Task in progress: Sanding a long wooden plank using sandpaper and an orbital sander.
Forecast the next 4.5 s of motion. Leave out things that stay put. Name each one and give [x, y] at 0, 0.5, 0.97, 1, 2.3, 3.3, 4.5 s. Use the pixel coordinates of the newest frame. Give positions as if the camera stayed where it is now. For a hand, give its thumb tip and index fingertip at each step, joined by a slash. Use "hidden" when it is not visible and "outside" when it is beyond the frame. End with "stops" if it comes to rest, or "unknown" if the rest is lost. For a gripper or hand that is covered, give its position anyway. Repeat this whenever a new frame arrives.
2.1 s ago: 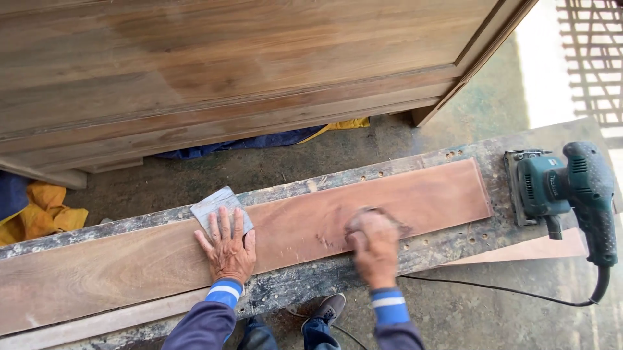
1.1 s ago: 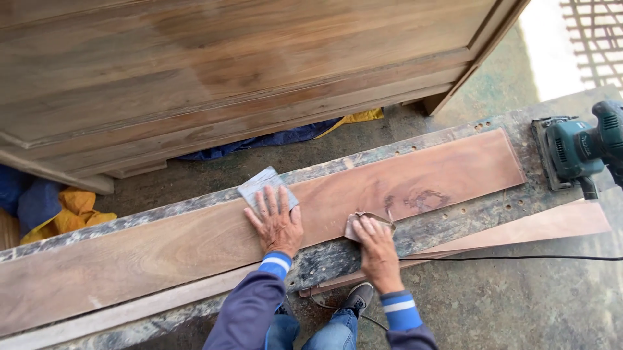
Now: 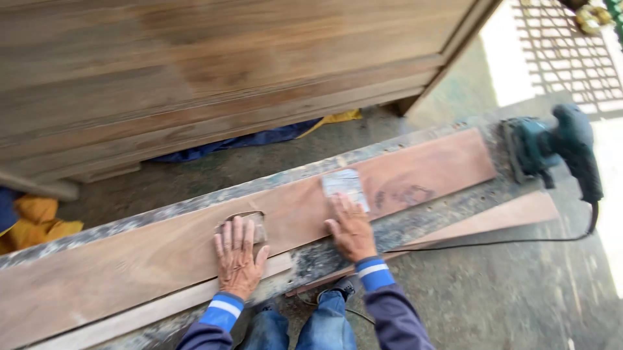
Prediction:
light blue-gray sandpaper sheet: [346, 192] [360, 202] [365, 192] [362, 198] [454, 173] [470, 130] [480, 153]
worn brown sanding pad: [242, 231] [276, 202] stops
left hand: [267, 247]/[249, 221] [299, 223]/[286, 192] [296, 225]/[284, 193] stops
right hand: [328, 221]/[334, 196] [345, 233]/[354, 205] [354, 226]/[360, 198] [357, 226]/[363, 198] [424, 191]/[434, 176] [445, 143]/[453, 132] [451, 165]/[462, 153]

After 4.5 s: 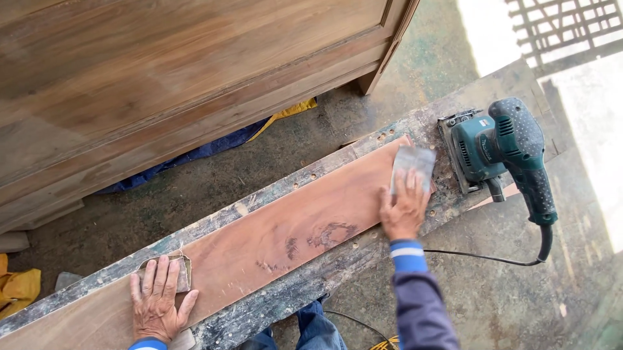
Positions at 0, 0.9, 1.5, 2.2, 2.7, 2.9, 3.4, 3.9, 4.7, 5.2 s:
light blue-gray sandpaper sheet: [413, 172] [418, 193] [318, 231] [280, 254] [238, 271] [319, 194] [256, 213] [311, 195] [295, 227] [407, 192]
right hand: [381, 191]/[394, 173] [387, 206]/[402, 190] [308, 263]/[311, 237] [282, 290]/[277, 264] [233, 312]/[231, 280] [304, 225]/[308, 205] [253, 243]/[255, 215] [291, 227]/[305, 202] [281, 259]/[295, 228] [372, 204]/[392, 188]

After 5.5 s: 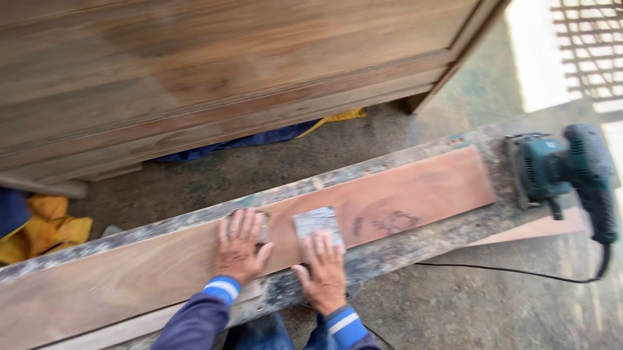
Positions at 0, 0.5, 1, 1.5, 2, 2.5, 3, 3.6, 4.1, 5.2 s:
light blue-gray sandpaper sheet: [319, 232] [263, 225] [318, 202] [210, 259] [152, 265] [247, 266] [292, 246] [201, 250] outside [156, 248]
worn brown sanding pad: [245, 227] [90, 289] [65, 294] [65, 292] [67, 290] [39, 297] [39, 299] outside outside outside
left hand: [271, 247]/[259, 214] [127, 303]/[112, 271] [97, 305]/[76, 276] [99, 305]/[80, 276] [98, 304]/[79, 273] [59, 322]/[58, 287] [56, 324]/[53, 290] [5, 333]/outside outside outside
right hand: [307, 260]/[318, 234] [238, 253]/[252, 227] [290, 222]/[302, 202] [210, 292]/[204, 272] [139, 297]/[144, 269] [219, 282]/[235, 262] [269, 262]/[283, 246] [188, 276]/[191, 255] outside [170, 276]/[150, 260]

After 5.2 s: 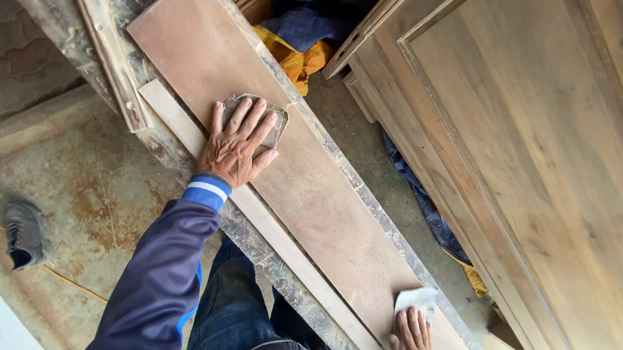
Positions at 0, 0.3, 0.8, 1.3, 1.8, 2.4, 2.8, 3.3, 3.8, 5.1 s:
light blue-gray sandpaper sheet: [415, 310] [343, 189] [385, 299] [334, 161] [343, 225] [387, 317] [343, 265] [294, 184] [431, 277] [237, 32]
worn brown sanding pad: [254, 121] [254, 123] [254, 122] [250, 125] [251, 125] [245, 127] [248, 125] [246, 128] [243, 126] [155, 44]
left hand: [275, 153]/[272, 113] [274, 153]/[273, 113] [273, 149]/[272, 111] [271, 152]/[271, 114] [271, 156]/[271, 118] [267, 156]/[267, 118] [268, 155]/[268, 118] [266, 157]/[266, 119] [263, 156]/[261, 118] [175, 78]/[176, 37]
right hand: [391, 328]/[402, 309] [320, 230]/[333, 200] [360, 315]/[372, 294] [308, 199]/[322, 174] [298, 242]/[331, 226] [349, 298]/[378, 298] [308, 276]/[333, 261] [260, 218]/[288, 190] [402, 287]/[424, 279] [213, 68]/[228, 42]

